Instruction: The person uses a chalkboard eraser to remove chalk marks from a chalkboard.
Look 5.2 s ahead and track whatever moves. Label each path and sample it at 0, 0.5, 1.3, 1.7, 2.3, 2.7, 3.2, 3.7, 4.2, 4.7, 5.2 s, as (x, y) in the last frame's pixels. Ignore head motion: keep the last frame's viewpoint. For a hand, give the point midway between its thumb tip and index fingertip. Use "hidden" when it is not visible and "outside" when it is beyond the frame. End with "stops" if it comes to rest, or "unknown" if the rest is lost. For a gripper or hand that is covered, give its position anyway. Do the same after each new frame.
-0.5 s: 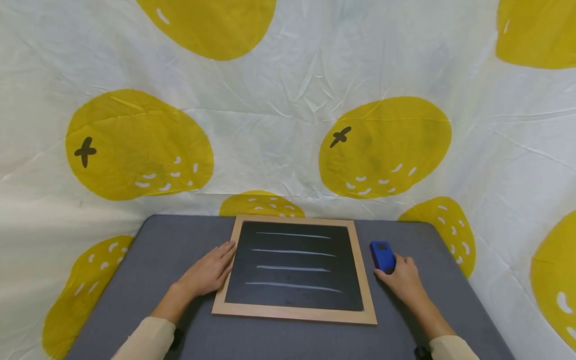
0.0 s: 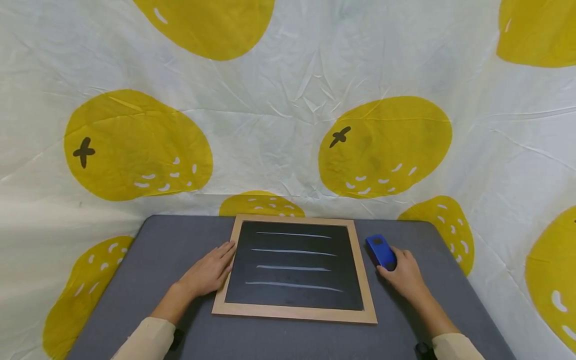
blue chalkboard eraser: (381, 252) (373, 246) (351, 239) (347, 238) (336, 235) (327, 235) (315, 234) (290, 232) (268, 230) (254, 230) (262, 230)
right hand: (392, 260) (384, 251) (362, 242) (359, 240) (347, 236) (338, 235) (326, 234) (300, 232) (278, 230) (263, 230) (272, 230)

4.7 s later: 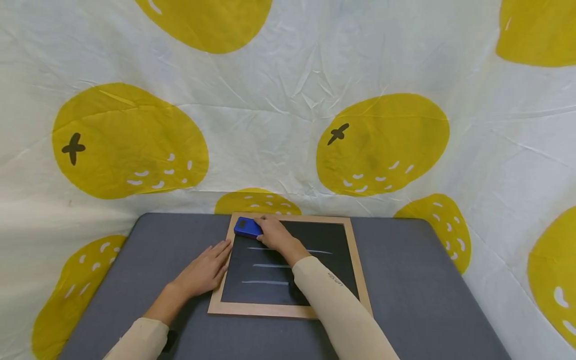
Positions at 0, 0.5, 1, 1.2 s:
blue chalkboard eraser: (250, 228) (259, 228) (288, 228) (297, 230)
right hand: (260, 228) (269, 228) (298, 229) (308, 230)

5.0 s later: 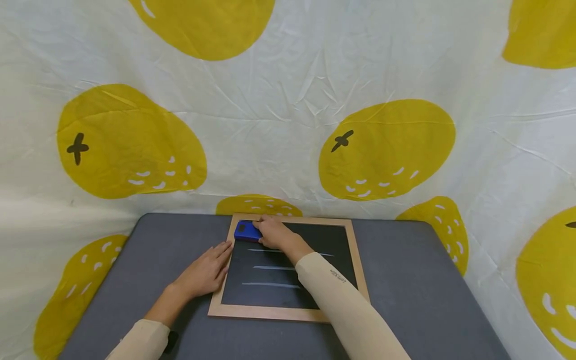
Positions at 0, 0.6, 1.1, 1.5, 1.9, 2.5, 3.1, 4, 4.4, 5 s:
blue chalkboard eraser: (250, 231) (267, 236) (303, 237) (324, 241) (332, 249) (331, 253) (324, 254) (306, 255) (291, 255) (266, 254)
right hand: (259, 232) (278, 235) (313, 237) (337, 243) (343, 250) (343, 254) (336, 255) (316, 256) (301, 256) (276, 254)

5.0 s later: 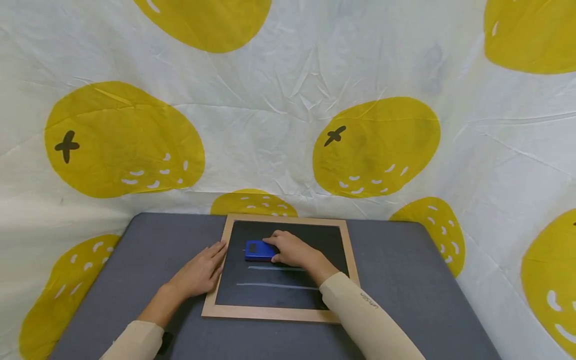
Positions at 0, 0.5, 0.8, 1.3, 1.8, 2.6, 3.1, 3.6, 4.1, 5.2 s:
blue chalkboard eraser: (261, 251) (243, 248) (242, 247) (253, 244) (275, 244) (318, 247) (325, 247) (321, 244) (295, 235) (247, 237)
right hand: (271, 251) (254, 247) (253, 247) (264, 244) (286, 245) (330, 250) (337, 251) (331, 247) (304, 237) (258, 239)

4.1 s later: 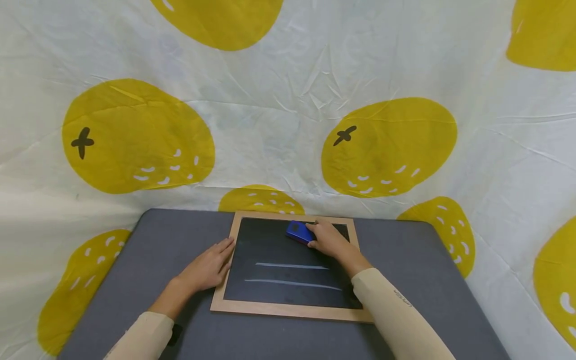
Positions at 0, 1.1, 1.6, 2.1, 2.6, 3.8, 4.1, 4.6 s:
blue chalkboard eraser: (302, 233) (255, 234) (250, 241) (258, 252) (291, 247) (335, 258) (334, 258) (326, 261)
right hand: (312, 235) (266, 237) (261, 243) (269, 251) (301, 247) (348, 261) (347, 262) (338, 264)

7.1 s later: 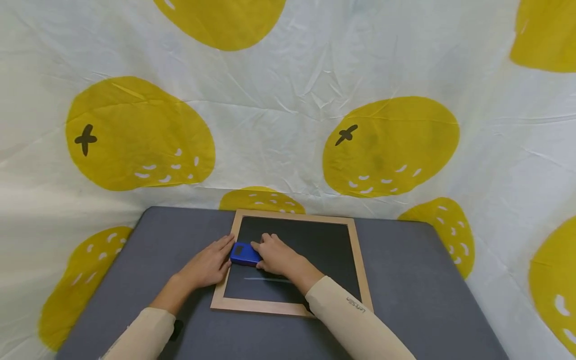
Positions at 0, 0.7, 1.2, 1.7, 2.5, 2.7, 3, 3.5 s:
blue chalkboard eraser: (247, 255) (263, 252) (292, 256) (320, 261) (333, 261) (334, 261) (335, 265) (336, 276)
right hand: (257, 255) (274, 254) (304, 259) (332, 265) (347, 266) (346, 265) (348, 268) (347, 279)

